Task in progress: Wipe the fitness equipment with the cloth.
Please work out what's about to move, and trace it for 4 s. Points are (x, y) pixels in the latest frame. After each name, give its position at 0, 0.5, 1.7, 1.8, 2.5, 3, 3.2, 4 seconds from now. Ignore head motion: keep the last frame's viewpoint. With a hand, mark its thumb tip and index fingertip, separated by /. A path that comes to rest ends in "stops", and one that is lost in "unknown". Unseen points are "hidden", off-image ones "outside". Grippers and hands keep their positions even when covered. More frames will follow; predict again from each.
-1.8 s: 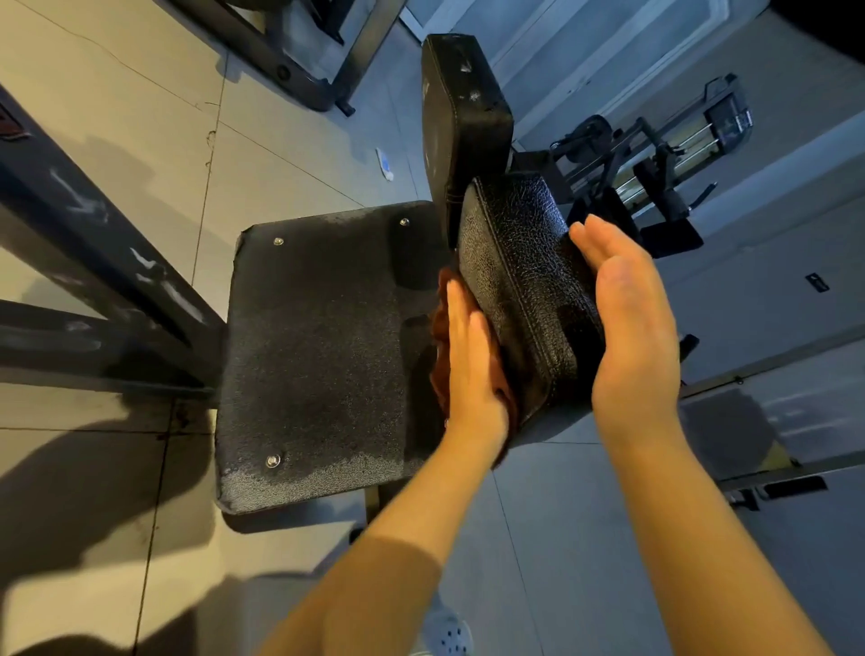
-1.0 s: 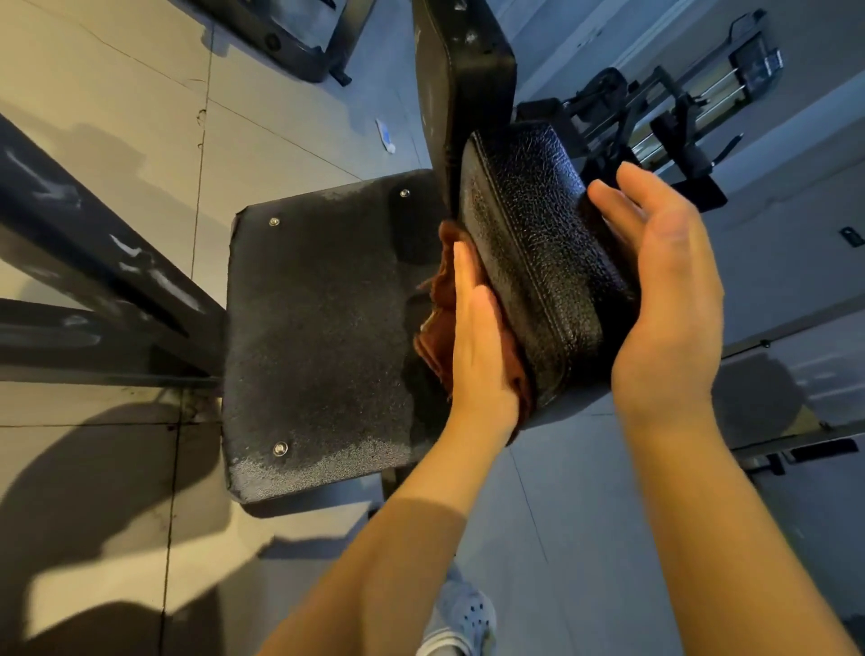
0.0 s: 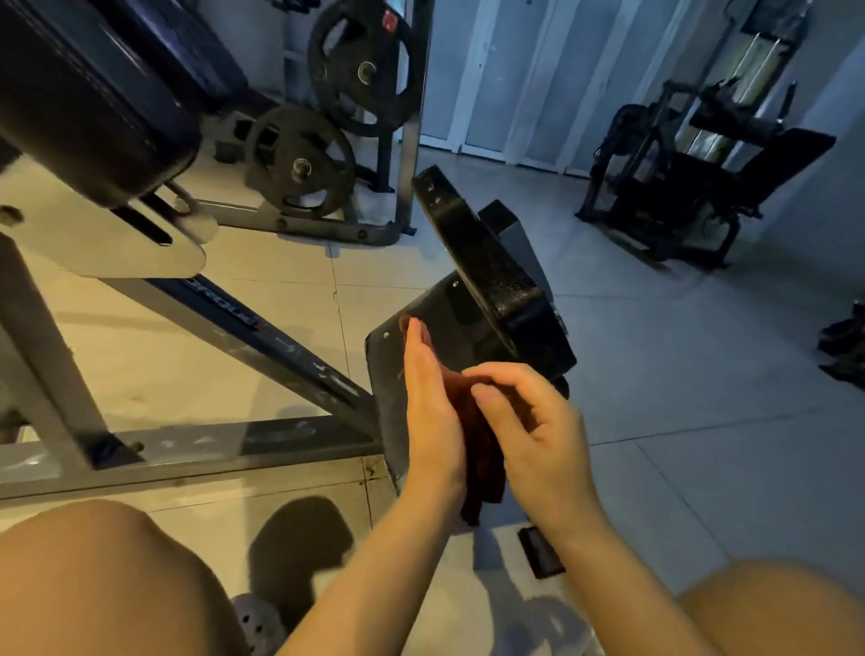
dark reddish-brown cloth: (480, 436) (526, 437) (519, 417) (550, 439) (550, 438) (580, 381) (540, 364) (578, 385)
left hand: (435, 349)/(427, 329) (528, 376)/(534, 368) (493, 364)/(492, 365) (511, 365)/(509, 354) (568, 395)/(586, 386) (576, 344)/(591, 335) (544, 327)/(559, 314) (520, 354)/(543, 343)
right hand: (471, 382)/(450, 373) (536, 351)/(539, 335) (557, 391)/(546, 394) (580, 385)/(572, 386) (597, 380)/(584, 334) (602, 391)/(570, 368) (589, 383)/(562, 377) (575, 315)/(564, 309)

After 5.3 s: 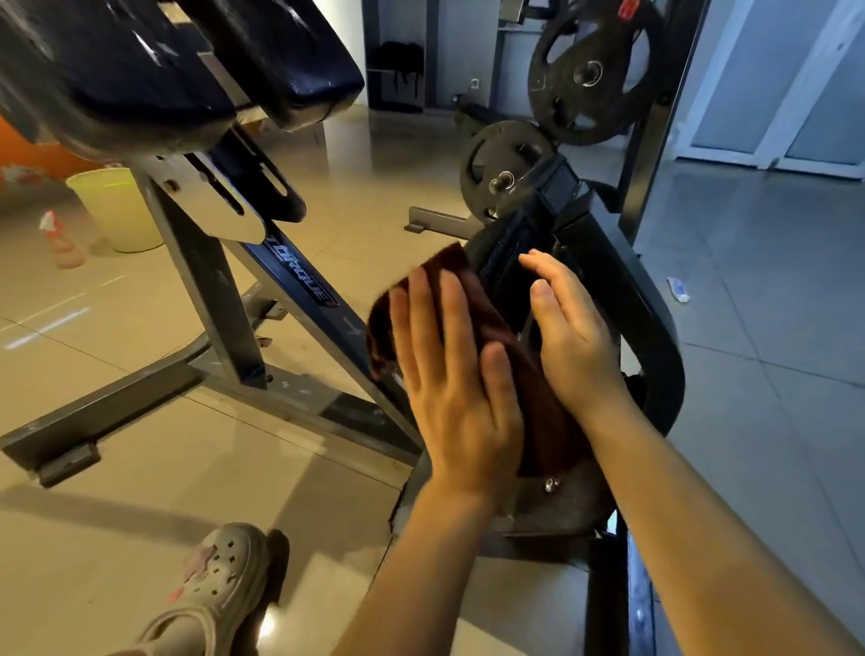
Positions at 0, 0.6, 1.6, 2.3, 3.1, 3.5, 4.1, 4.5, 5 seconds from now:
dark reddish-brown cloth: (489, 338) (488, 348) (471, 366) (468, 346) (499, 289) (477, 322) (494, 335) (511, 303) (490, 315)
left hand: (483, 332)/(439, 267) (489, 349)/(437, 296) (477, 357)/(422, 306) (520, 265)/(525, 217) (524, 224)/(531, 205) (485, 245)/(511, 200) (493, 251)/(520, 206) (518, 218)/(545, 226) (485, 245)/(511, 227)
right hand: (537, 282)/(517, 251) (539, 281)/(516, 251) (538, 295)/(521, 254) (519, 287)/(510, 242) (524, 271)/(528, 235) (528, 278)/(540, 252) (567, 299)/(540, 278) (569, 303)/(542, 282) (574, 302)/(551, 282)

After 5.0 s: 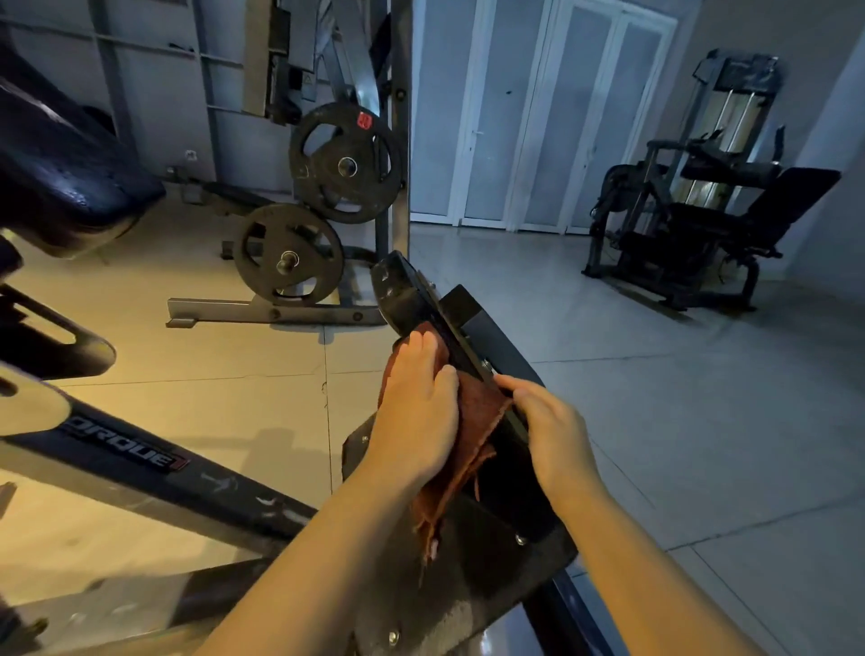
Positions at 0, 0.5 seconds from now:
left hand: (447, 360)/(447, 336) (426, 340)/(423, 309)

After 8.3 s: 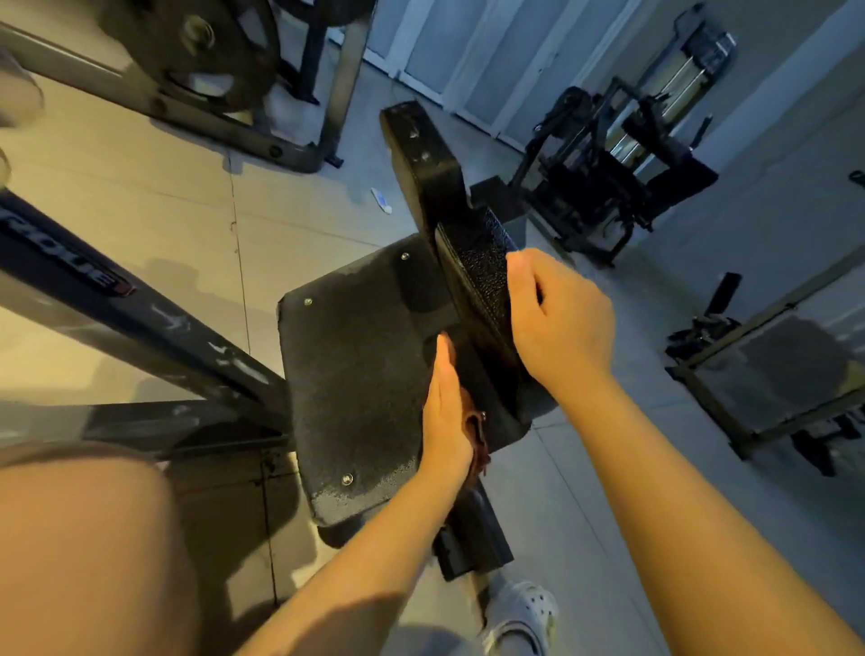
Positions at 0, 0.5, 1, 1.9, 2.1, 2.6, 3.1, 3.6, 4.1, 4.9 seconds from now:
dark reddish-brown cloth: hidden hidden (545, 505) (723, 541) (735, 560) (704, 542) (745, 587) (673, 544) (643, 466) (575, 523)
right hand: (521, 253)/(526, 303) (527, 427)/(551, 379) (572, 456)/(581, 460) (704, 506)/(690, 496) (711, 546)/(698, 535) (707, 514)/(711, 509) (737, 535)/(743, 536) (658, 502)/(663, 504) (641, 440)/(639, 437) (568, 495)/(571, 484)

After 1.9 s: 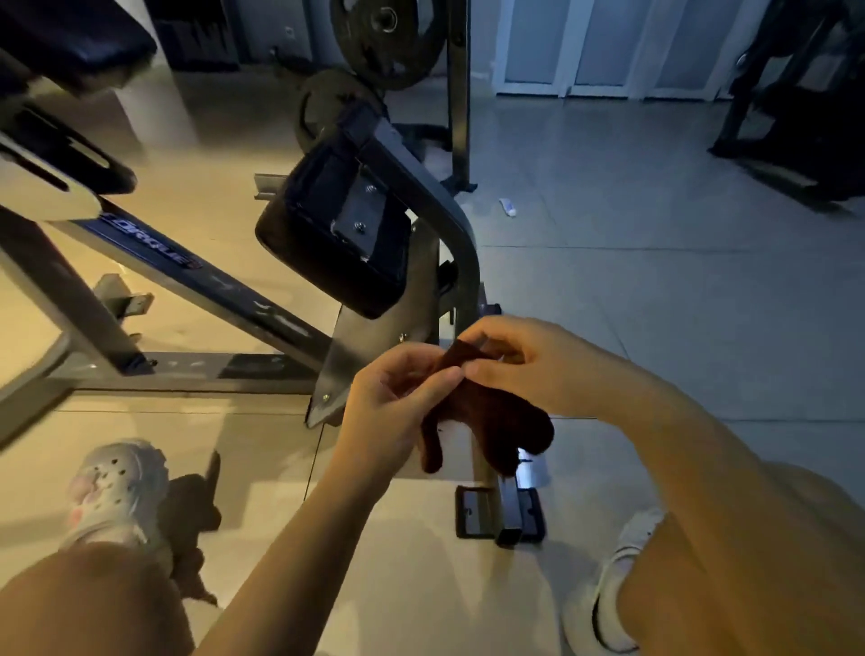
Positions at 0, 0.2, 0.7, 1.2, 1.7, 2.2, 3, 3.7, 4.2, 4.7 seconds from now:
dark reddish-brown cloth: (487, 410) (481, 426) (500, 424) (538, 485) (530, 453) (563, 381) (547, 475) (499, 463) (481, 389) (502, 447)
left hand: (461, 367)/(462, 361) (469, 356)/(488, 347) (449, 397)/(470, 369) (470, 450)/(498, 432) (485, 422)/(513, 404) (507, 360)/(519, 353) (494, 442)/(478, 438) (525, 505)/(495, 491) (531, 488)/(484, 498) (514, 488)/(483, 505)
right hand: (457, 364)/(448, 354) (494, 425)/(483, 412) (507, 390)/(504, 381) (535, 416)/(541, 416) (555, 416)/(539, 411) (571, 350)/(573, 349) (549, 445)/(554, 432) (488, 466)/(478, 450) (474, 389)/(474, 361) (491, 436)/(478, 413)

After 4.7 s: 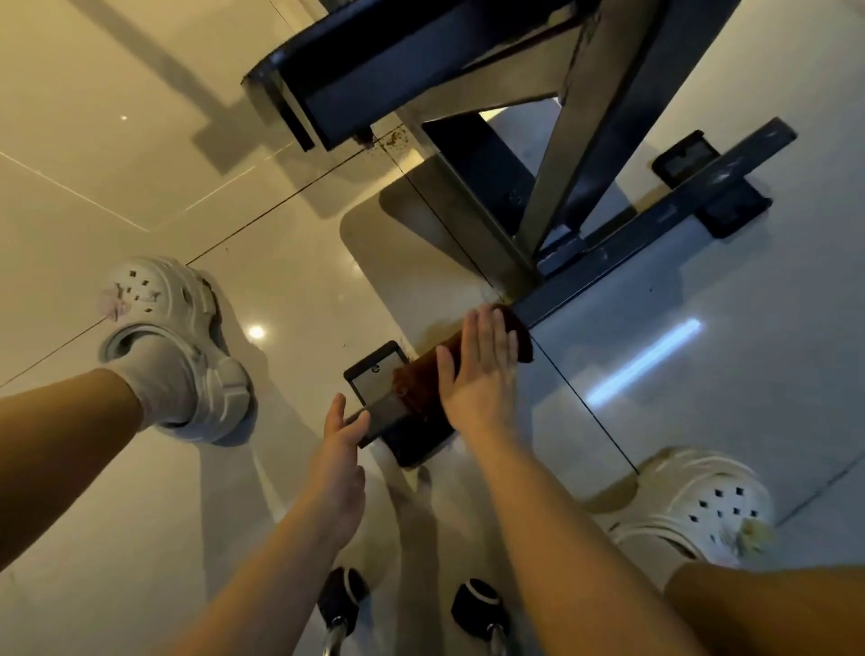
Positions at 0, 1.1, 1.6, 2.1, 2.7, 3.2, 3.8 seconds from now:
dark reddish-brown cloth: (446, 368) (514, 313) (421, 378) (418, 386) (507, 313) (427, 382) (556, 286)
left hand: (376, 416)/(347, 387) (357, 415)/(351, 394) (336, 409)/(343, 396) (336, 408)/(339, 400) (334, 412)/(337, 400) (374, 427)/(362, 401) (385, 462)/(368, 404)
right hand: (443, 345)/(479, 306) (521, 289)/(536, 275) (415, 361)/(417, 324) (381, 396)/(385, 373) (487, 317)/(524, 280) (448, 367)/(491, 363) (576, 276)/(608, 284)

